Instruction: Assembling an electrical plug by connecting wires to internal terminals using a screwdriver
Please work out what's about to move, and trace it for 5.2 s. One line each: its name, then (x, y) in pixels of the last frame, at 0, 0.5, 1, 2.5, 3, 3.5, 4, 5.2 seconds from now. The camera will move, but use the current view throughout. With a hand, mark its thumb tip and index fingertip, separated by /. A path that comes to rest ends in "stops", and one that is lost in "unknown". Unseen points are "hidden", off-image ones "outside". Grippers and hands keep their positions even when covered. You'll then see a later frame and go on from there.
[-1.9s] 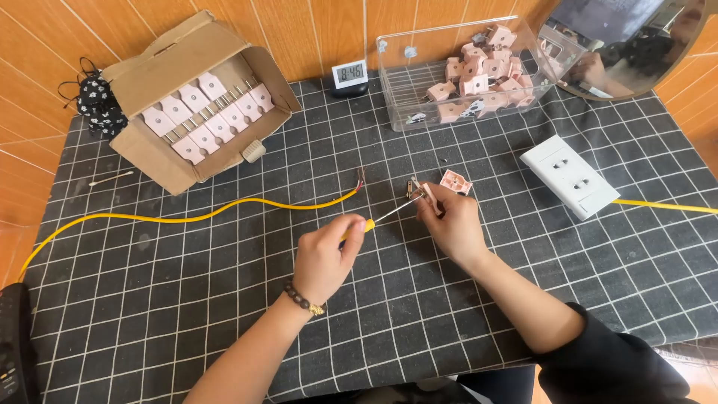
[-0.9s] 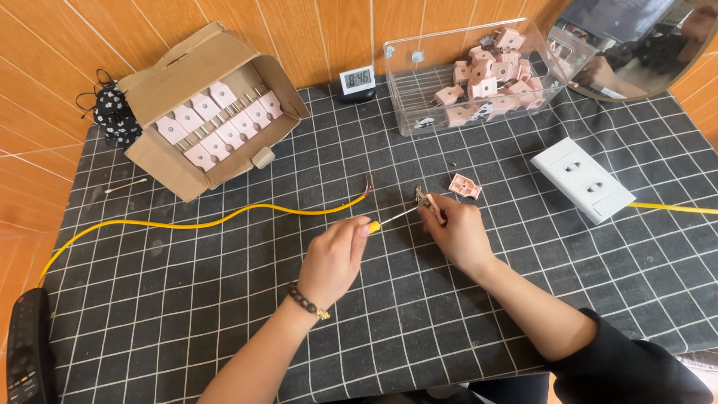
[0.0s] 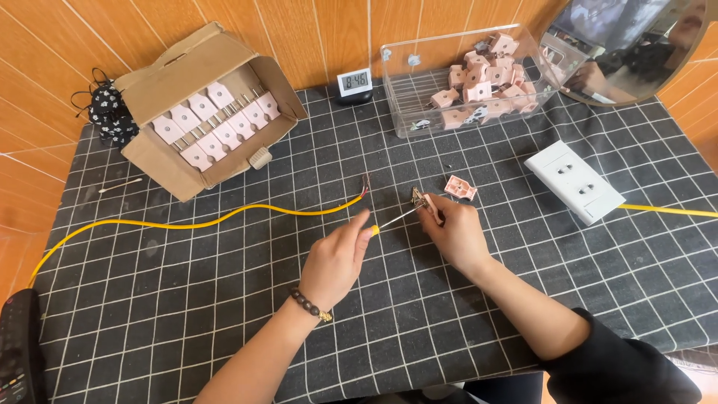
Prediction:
yellow-handled screwdriver: (375, 230) (377, 227) (376, 231) (385, 263) (376, 247) (376, 267) (378, 272) (374, 226)
pink plug body with prongs: (427, 205) (429, 206) (432, 202) (416, 210) (420, 210) (402, 238) (400, 243) (433, 194)
metal plug prong: hidden hidden (416, 195) (389, 244) (390, 232) (389, 236) (389, 235) (424, 186)
left hand: (367, 234)/(367, 215) (368, 233)/(379, 221) (378, 237)/(376, 226) (381, 248)/(391, 233) (380, 242)/(385, 234) (379, 241)/(387, 235) (381, 246)/(388, 244) (373, 232)/(375, 220)
right hand: (423, 212)/(423, 205) (424, 214)/(423, 206) (427, 207)/(425, 199) (409, 209)/(401, 216) (412, 199)/(412, 221) (400, 226)/(391, 249) (389, 244)/(391, 261) (429, 196)/(419, 200)

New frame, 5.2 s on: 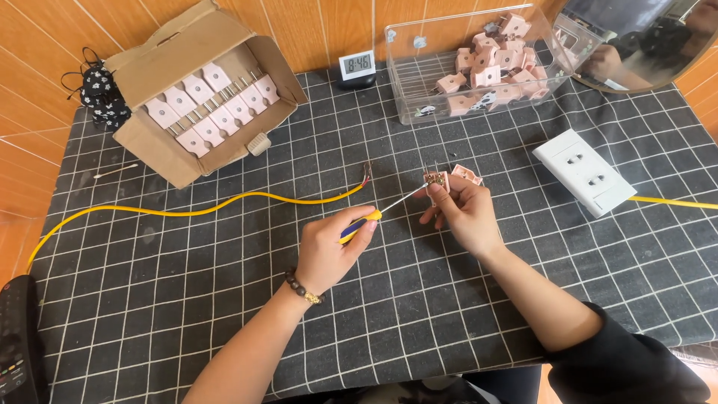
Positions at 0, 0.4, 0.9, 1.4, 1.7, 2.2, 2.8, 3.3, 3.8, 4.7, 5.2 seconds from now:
yellow-handled screwdriver: (375, 215) (380, 211) (373, 215) (380, 215) (395, 211) (396, 213) (399, 217) (401, 211) (369, 210) (363, 210) (363, 210)
pink plug body with prongs: (436, 183) (434, 186) (434, 186) (433, 188) (433, 189) (431, 192) (431, 192) (432, 192) (486, 154) (413, 214) (410, 219)
pink plug cover: (466, 175) (466, 175) (466, 175) (466, 175) (466, 175) (466, 175) (466, 175) (466, 175) (466, 175) (392, 244) (389, 224)
left hand: (374, 221)/(376, 209) (370, 223)/(381, 215) (370, 221)/(373, 209) (367, 221)/(374, 214) (375, 222)/(379, 211) (366, 219)/(368, 208) (372, 225)/(383, 222) (375, 221)/(382, 211) (356, 213)/(358, 201) (391, 239)/(390, 237) (380, 226)/(385, 223)
right hand: (432, 185)/(422, 189) (427, 193)/(423, 196) (426, 191)/(416, 198) (425, 194)/(419, 201) (426, 194)/(421, 204) (426, 198)/(422, 209) (425, 197)/(425, 211) (426, 197)/(425, 211) (481, 162)/(483, 163) (406, 213)/(398, 221) (408, 211)/(387, 221)

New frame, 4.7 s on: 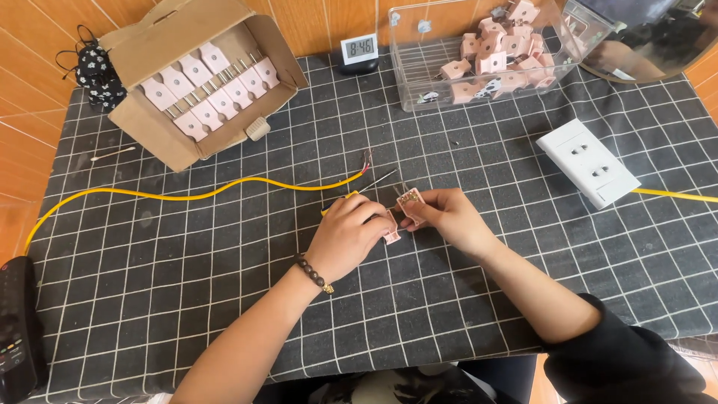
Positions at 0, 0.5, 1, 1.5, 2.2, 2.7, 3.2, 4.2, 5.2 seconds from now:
pink plug body with prongs: (412, 203) (408, 208) (413, 198) (409, 199) (395, 214) (410, 191) (451, 154) (414, 191) (395, 212)
pink plug cover: (390, 233) (388, 213) (392, 210) (385, 216) (393, 214) (411, 189) (451, 154) (414, 189) (396, 212)
left hand: (389, 227)/(388, 226) (379, 214)/(384, 211) (389, 222)/(381, 190) (387, 232)/(384, 200) (391, 230)/(391, 197) (395, 229)/(390, 193) (370, 214)/(370, 191) (382, 223)/(382, 219) (386, 214)/(380, 193)
right hand: (405, 202)/(397, 210) (407, 200)/(385, 209) (408, 192)/(396, 204) (403, 196)/(390, 202) (407, 197)/(383, 203) (406, 199)/(400, 187) (447, 163)/(454, 146) (409, 194)/(406, 189) (390, 219)/(387, 199)

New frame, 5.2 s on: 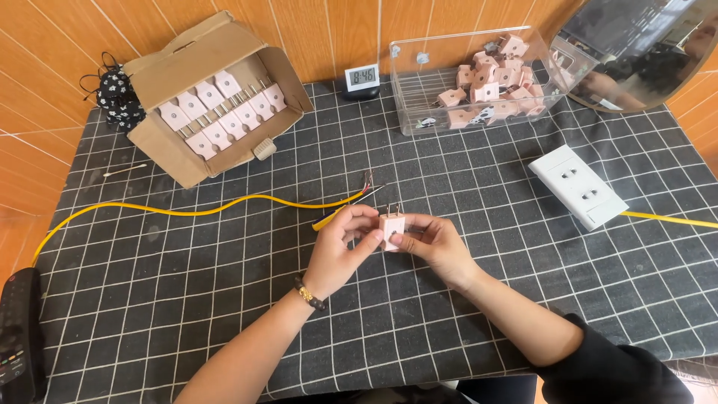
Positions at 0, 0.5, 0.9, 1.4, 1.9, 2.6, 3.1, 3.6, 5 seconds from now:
yellow-handled screwdriver: (340, 211) (340, 211) (357, 206) (367, 209) (358, 221) stops
pink plug body with prongs: (392, 231) (405, 216) (437, 186) (437, 186) (431, 191) (428, 196) stops
pink plug cover: (393, 231) (405, 216) (437, 185) (437, 185) (430, 191) (424, 196) stops
left hand: (383, 234)/(377, 213) (362, 224)/(362, 206) (340, 211)/(350, 195) (369, 222)/(371, 207) (370, 233)/(373, 224) (369, 235)/(373, 221) (367, 226)/(364, 202) (364, 226)/(372, 218) (365, 224)/(371, 217)
right hand: (387, 238)/(385, 219) (400, 222)/(395, 212) (433, 189)/(432, 186) (425, 192)/(430, 186) (418, 201)/(425, 192) (420, 208)/(433, 198) (415, 209)/(430, 199) stops

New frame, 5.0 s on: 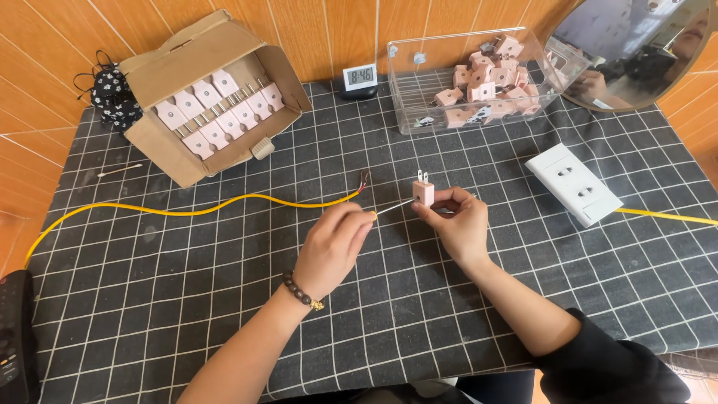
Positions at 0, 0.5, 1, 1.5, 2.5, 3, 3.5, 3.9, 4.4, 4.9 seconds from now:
yellow-handled screwdriver: (372, 214) (374, 214) (373, 214) (372, 214) (386, 223) (382, 227) (376, 227) (378, 232) (358, 218) (318, 191)
pink plug body with prongs: (424, 193) (421, 195) (431, 188) (449, 176) (431, 193) (442, 192) (433, 193) (427, 193) (418, 188) (423, 186)
pink plug cover: (420, 193) (416, 196) (427, 189) (447, 176) (426, 194) (438, 193) (429, 194) (423, 195) (415, 189) (419, 186)
left hand: (367, 223)/(373, 216) (371, 224)/(380, 218) (367, 222)/(371, 211) (368, 223)/(372, 207) (378, 237)/(394, 217) (380, 231)/(393, 233) (381, 234)/(384, 215) (376, 229)/(396, 237) (364, 223)/(357, 211) (327, 190)/(325, 183)
right hand: (414, 206)/(429, 196) (413, 209)/(425, 200) (425, 201)/(435, 192) (437, 188)/(441, 177) (422, 207)/(434, 196) (429, 206)/(448, 198) (423, 208)/(436, 197) (420, 208)/(437, 197) (415, 198)/(425, 191) (418, 196)/(426, 191)

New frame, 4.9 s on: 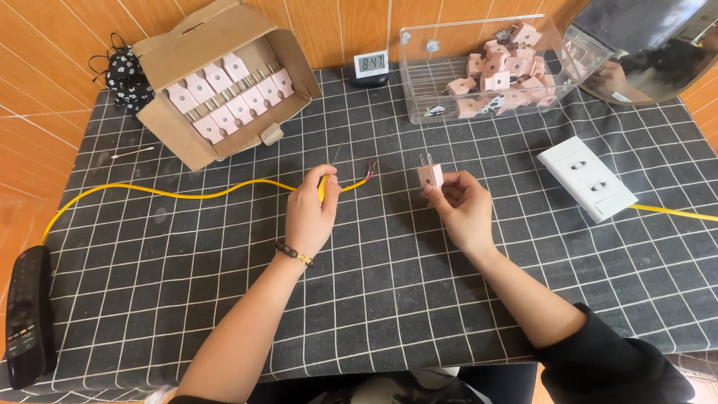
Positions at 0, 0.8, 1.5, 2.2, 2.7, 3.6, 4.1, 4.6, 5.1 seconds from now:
yellow-handled screwdriver: (325, 180) (342, 186) (344, 182) (343, 193) (318, 202) (391, 208) stops
pink plug body with prongs: (431, 177) (438, 176) (436, 176) (435, 177) (434, 177) (414, 199) (263, 77) (262, 66) hidden
pink plug cover: (427, 177) (433, 178) (433, 177) (432, 178) (431, 178) (413, 199) (263, 77) (262, 66) hidden
left hand: (334, 178)/(332, 171) (349, 187)/(352, 178) (352, 184)/(355, 172) (356, 189)/(357, 181) (336, 187)/(334, 195) (400, 229)/(393, 192) (270, 90)/(258, 78) (262, 69)/(266, 65) (267, 69)/(264, 62)
right hand: (425, 187)/(434, 182) (430, 187)/(441, 178) (429, 187)/(439, 178) (429, 188)/(438, 180) (428, 188)/(438, 179) (404, 212)/(410, 193) (396, 238)/(394, 218) (398, 239)/(394, 230) (398, 236)/(393, 231)

